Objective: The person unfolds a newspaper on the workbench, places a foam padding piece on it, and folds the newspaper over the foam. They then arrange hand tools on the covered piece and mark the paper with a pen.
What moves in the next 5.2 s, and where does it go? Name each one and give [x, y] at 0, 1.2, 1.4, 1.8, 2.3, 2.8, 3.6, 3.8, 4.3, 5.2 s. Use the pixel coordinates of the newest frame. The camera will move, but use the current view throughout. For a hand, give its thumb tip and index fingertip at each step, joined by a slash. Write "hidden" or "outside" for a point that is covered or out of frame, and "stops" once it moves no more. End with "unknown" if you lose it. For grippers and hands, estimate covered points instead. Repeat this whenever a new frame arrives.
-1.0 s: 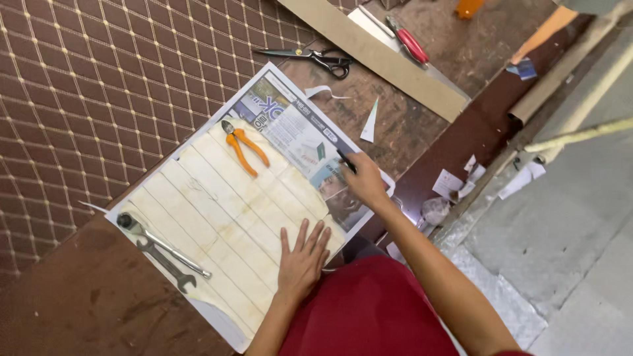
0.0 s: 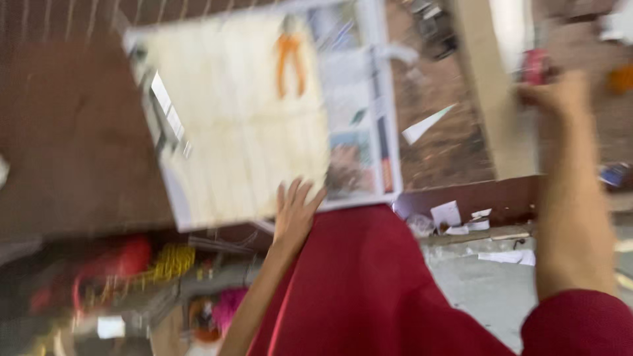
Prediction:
red-handled pliers: [535, 67] [276, 186] stops
black pen: hidden [334, 166] [330, 179] [345, 170] [330, 173] [329, 175] [368, 139] [337, 126] [231, 123] [199, 100]
chrome ratchet wrench: [165, 104] [165, 104] [165, 104] [165, 104] [165, 104] [165, 104] [165, 104] [165, 104] [165, 104] [177, 83]
left hand: [307, 210]/[321, 190] [310, 224]/[309, 213] [312, 211]/[317, 208] [318, 213]/[322, 212] [274, 219]/[270, 217] [269, 211]/[272, 213] [181, 237]/[173, 231] [127, 201]/[121, 193] [132, 101]/[130, 87] [167, 84]/[165, 65]
right hand: [516, 91]/[530, 83] [324, 178]/[327, 157] [326, 193]/[332, 174] [342, 181]/[349, 173] [325, 188]/[326, 160] [318, 182]/[326, 157] [360, 117]/[346, 123] [357, 99]/[322, 108] [240, 111]/[221, 109] [198, 104]/[204, 101]

